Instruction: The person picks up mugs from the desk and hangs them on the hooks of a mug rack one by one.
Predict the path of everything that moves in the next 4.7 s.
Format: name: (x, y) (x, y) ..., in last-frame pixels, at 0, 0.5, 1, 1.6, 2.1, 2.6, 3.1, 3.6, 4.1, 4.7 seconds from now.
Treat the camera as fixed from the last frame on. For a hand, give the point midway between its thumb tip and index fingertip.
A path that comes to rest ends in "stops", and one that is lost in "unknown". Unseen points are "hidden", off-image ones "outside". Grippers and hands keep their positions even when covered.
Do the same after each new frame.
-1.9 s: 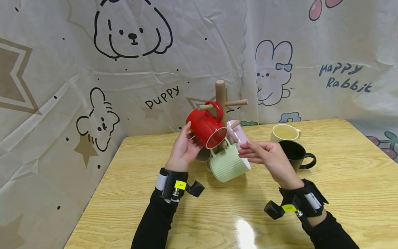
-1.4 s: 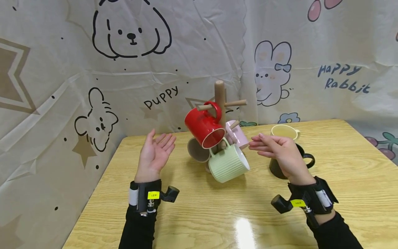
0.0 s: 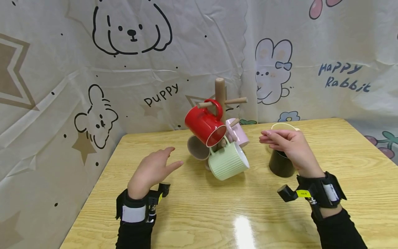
left hand: (174, 154) (176, 155) (178, 157) (179, 158) stops
right hand: (257, 133) (254, 134) (236, 105) (235, 108) (229, 111) (217, 113) (216, 113) (231, 126) (267, 136) (267, 142)

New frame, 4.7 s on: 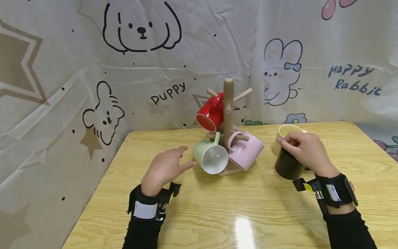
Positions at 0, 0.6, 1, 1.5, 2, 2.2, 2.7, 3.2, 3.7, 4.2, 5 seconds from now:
black mug: (289, 164) (289, 164) (289, 164) (294, 160) (294, 161) (294, 160) (299, 144) (261, 154) (226, 156) (221, 171) (223, 165)
left hand: (188, 155) (183, 153) (182, 153) (182, 154) (181, 153) (181, 153) (181, 153) (182, 153) (182, 152) (191, 144) (222, 152)
right hand: (275, 143) (280, 154) (308, 149) (305, 160) (307, 161) (310, 160) (317, 144) (280, 146) (249, 151) (240, 158) (244, 155)

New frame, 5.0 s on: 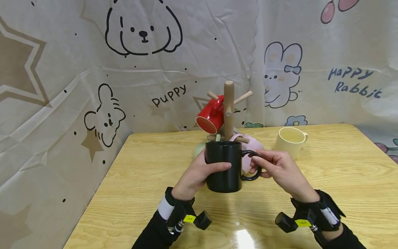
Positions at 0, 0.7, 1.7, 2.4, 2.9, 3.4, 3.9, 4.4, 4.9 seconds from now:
black mug: (224, 167) (223, 165) (213, 133) (216, 134) (222, 136) stops
left hand: (223, 153) (221, 152) (206, 125) (208, 126) (213, 131) (216, 131) (215, 131) (207, 132) (170, 123)
right hand: (244, 157) (245, 154) (268, 134) (260, 138) (257, 140) (255, 141) (254, 142) (255, 142) (259, 140)

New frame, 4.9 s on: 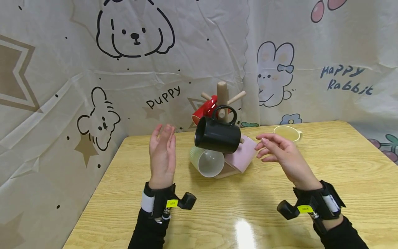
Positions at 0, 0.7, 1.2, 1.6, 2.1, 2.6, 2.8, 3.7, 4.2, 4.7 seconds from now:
wooden mug rack: (222, 117) (222, 117) (222, 117) (222, 117) (222, 117) (223, 117) (224, 117) (227, 123) stops
left hand: (163, 125) (166, 130) (168, 151) (169, 155) (168, 156) (170, 157) stops
right hand: (253, 139) (256, 139) (250, 147) (252, 124) (231, 101) (229, 103) (232, 104) (233, 110) (234, 113) (230, 111)

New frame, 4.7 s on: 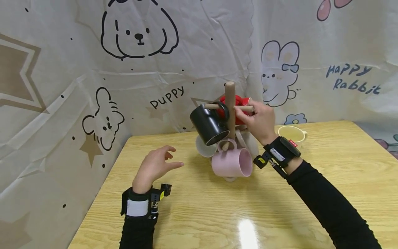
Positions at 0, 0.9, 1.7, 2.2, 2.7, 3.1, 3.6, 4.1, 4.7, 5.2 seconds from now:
pale yellow mug: (291, 135) (291, 135) (291, 135) (291, 135) (291, 135) (291, 135) (287, 142) (297, 142) (312, 160) (256, 173)
right hand: (234, 111) (223, 116) (270, 126) (306, 126) (302, 129) (300, 126) (294, 133) (309, 129) (313, 130) (269, 134)

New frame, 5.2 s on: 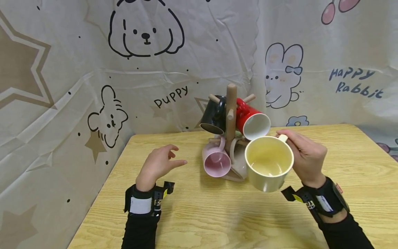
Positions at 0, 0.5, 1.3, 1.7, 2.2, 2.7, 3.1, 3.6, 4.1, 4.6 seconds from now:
pale yellow mug: (269, 163) (230, 168) (225, 164) (223, 163) (221, 163) (223, 160) (217, 144) (217, 133) (219, 131) hidden
left hand: (179, 154) (179, 154) (195, 141) (210, 144) (220, 151) (220, 151) (211, 137) (209, 127) (212, 127) unknown
right hand: (273, 134) (244, 142) (241, 148) (239, 150) (238, 150) (240, 148) (264, 134) (265, 133) (261, 134) unknown

